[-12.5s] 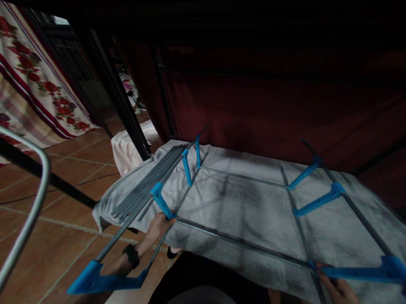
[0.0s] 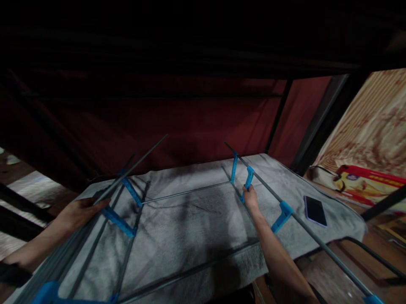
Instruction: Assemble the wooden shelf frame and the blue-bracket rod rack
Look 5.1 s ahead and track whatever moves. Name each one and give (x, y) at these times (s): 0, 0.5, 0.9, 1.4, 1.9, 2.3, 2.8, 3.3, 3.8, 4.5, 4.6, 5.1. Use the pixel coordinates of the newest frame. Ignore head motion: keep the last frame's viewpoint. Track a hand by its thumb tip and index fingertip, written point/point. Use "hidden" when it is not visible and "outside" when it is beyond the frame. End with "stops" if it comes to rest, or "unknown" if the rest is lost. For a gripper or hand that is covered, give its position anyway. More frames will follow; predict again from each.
metal rod rack with blue brackets: (198, 238) (197, 257) (200, 256) (200, 256) (200, 256) (200, 256) (202, 252) (203, 249) (204, 246) (191, 249) (191, 249) (190, 244)
gray metal rod: (117, 182) (123, 187) (129, 192) (163, 189) (176, 183) (178, 181) (178, 180) (176, 180) (177, 178) (182, 178) (180, 179) (185, 179)
right hand: (244, 187)/(243, 187) (252, 201)/(252, 201) (249, 210)/(252, 204) (226, 176)/(226, 176) (223, 167)/(224, 169) (234, 173)/(235, 171) (241, 170)/(239, 167) (242, 171)/(239, 170) (242, 173)/(239, 170) (226, 187)/(226, 175) (211, 185)/(205, 174) (127, 190)/(125, 188)

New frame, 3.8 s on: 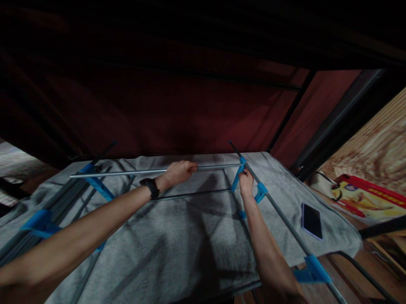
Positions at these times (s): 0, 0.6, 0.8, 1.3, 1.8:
metal rod rack with blue brackets: (188, 249) (171, 257) (171, 257) (172, 247) (171, 246)
gray metal rod: (166, 171) (171, 172) (168, 173) (175, 173) (176, 172)
left hand: (195, 169)/(197, 170) (176, 169)/(181, 157) (124, 151)/(127, 145) (102, 164)/(108, 171) (103, 165)/(105, 172)
right hand: (241, 173)/(239, 169) (221, 187)/(223, 173) (204, 184)/(199, 170) (100, 179)/(99, 176) (93, 182)/(92, 178)

